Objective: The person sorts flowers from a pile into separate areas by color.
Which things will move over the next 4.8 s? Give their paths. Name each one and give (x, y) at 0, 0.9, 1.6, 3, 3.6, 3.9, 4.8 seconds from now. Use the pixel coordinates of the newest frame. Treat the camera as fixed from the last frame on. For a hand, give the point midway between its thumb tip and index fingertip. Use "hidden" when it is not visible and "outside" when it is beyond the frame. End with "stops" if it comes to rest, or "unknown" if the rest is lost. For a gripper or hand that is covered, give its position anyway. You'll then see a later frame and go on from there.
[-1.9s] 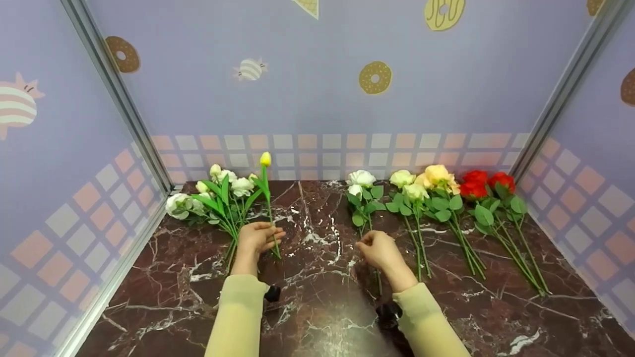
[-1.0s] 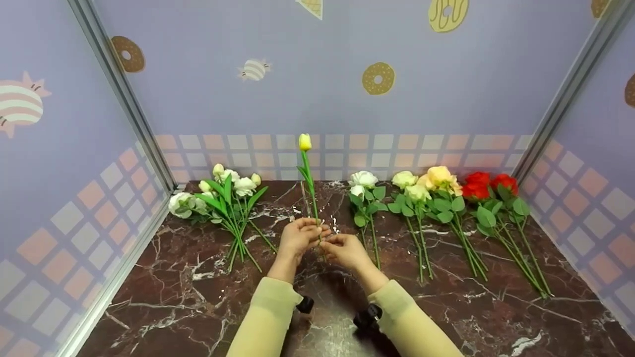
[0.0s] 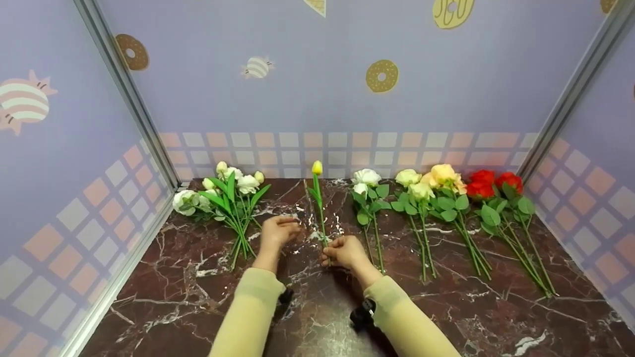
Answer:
yellow tulip: (319, 201) (322, 218) stops
pale cream tulip: (228, 210) (228, 210) (228, 210) (259, 188) (295, 189) (304, 189) (324, 200)
left hand: (291, 218) (234, 224) (238, 219) (273, 201) (305, 208) (314, 211) (297, 210)
right hand: (320, 246) (322, 255) (325, 256) (321, 237) (309, 232) (310, 234) (324, 238)

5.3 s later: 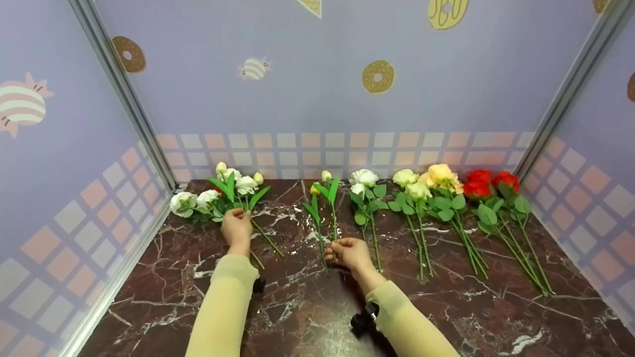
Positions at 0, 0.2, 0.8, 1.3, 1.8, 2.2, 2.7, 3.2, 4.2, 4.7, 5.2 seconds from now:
pale cream tulip: (233, 199) (233, 199) (234, 200) (237, 198) (237, 198) (241, 190) (271, 184) (298, 184) (314, 193) (321, 205) (325, 216)
left hand: (244, 207) (239, 216) (237, 224) (243, 215) (244, 213) (251, 208) (283, 206) (307, 213) (318, 218) (284, 215) (241, 217)
right hand: (328, 241) (328, 244) (327, 244) (324, 247) (323, 246) (322, 238) (313, 237) (308, 233) (315, 242) (320, 245) (321, 250)

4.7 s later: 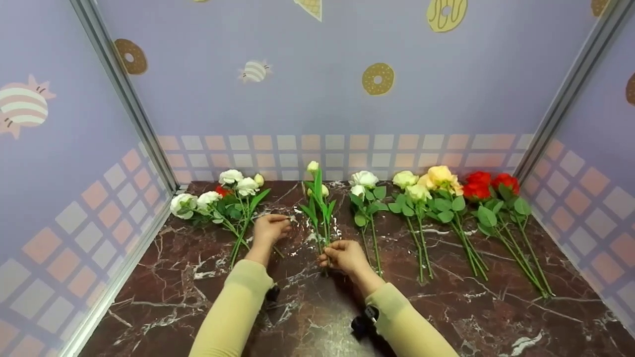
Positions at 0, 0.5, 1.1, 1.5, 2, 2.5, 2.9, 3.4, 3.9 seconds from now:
pale cream tulip: (321, 206) (325, 217) stops
pale cream tulip: (248, 216) (248, 216) (248, 216) (248, 216) (255, 216) (262, 216) (266, 211) (280, 195) (319, 190)
left hand: (284, 216) (241, 218) (230, 230) (238, 232) (253, 227) (258, 230) (261, 223) (276, 217) (310, 233)
right hand: (320, 246) (321, 251) (320, 258) (320, 261) (320, 262) (320, 261) (324, 253) (321, 244) (320, 227)

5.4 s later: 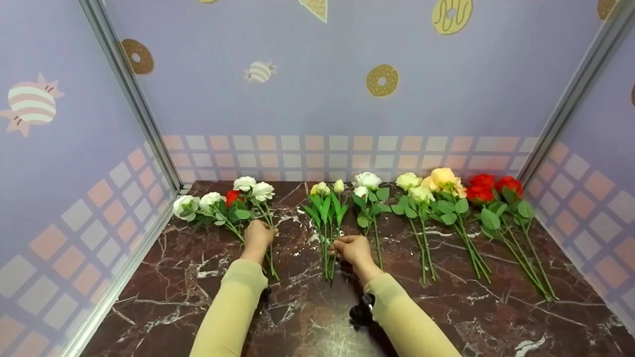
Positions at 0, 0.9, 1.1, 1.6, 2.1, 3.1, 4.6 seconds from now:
white two-bloom flower stem: (266, 214) (270, 214) (271, 214) (272, 212) (272, 206) (304, 193) (374, 198)
left hand: (272, 228) (268, 234) (271, 232) (275, 230) (278, 221) (313, 214) (236, 227)
right hand: (332, 236) (328, 242) (328, 242) (328, 242) (329, 238) (313, 239) (375, 238)

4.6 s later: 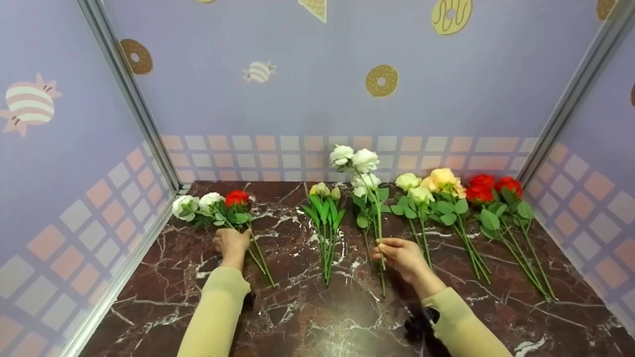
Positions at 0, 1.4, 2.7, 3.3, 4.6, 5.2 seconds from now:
white two-bloom flower stem: (373, 198) (377, 215) stops
white two-bloom flower stem: (219, 218) (219, 219) (219, 205) (257, 185) (337, 191) (363, 197)
left hand: (235, 227) (240, 233) (238, 222) (273, 208) (340, 219) (276, 215)
right hand: (374, 239) (377, 258) (374, 251) (355, 249) (341, 250) (367, 254)

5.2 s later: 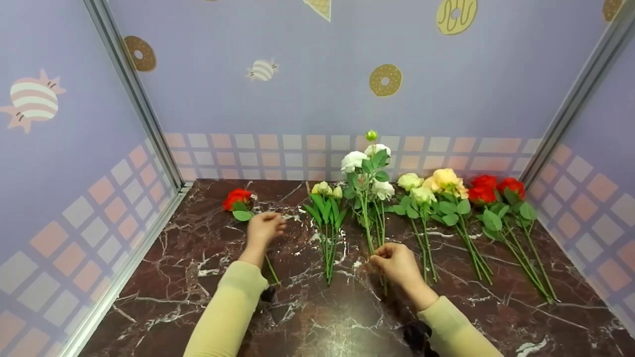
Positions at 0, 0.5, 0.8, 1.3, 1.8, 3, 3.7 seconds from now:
white two-bloom flower stem: (365, 196) (375, 201) (372, 206) stops
red rose: (246, 218) (246, 218) (246, 218) (250, 222) (250, 224) (295, 207) hidden
left hand: (278, 213) (249, 221) (252, 227) (255, 231) (251, 231) (296, 207) unknown
right hand: (369, 253) (375, 255) (373, 259) (371, 259) (370, 261) (356, 246) unknown

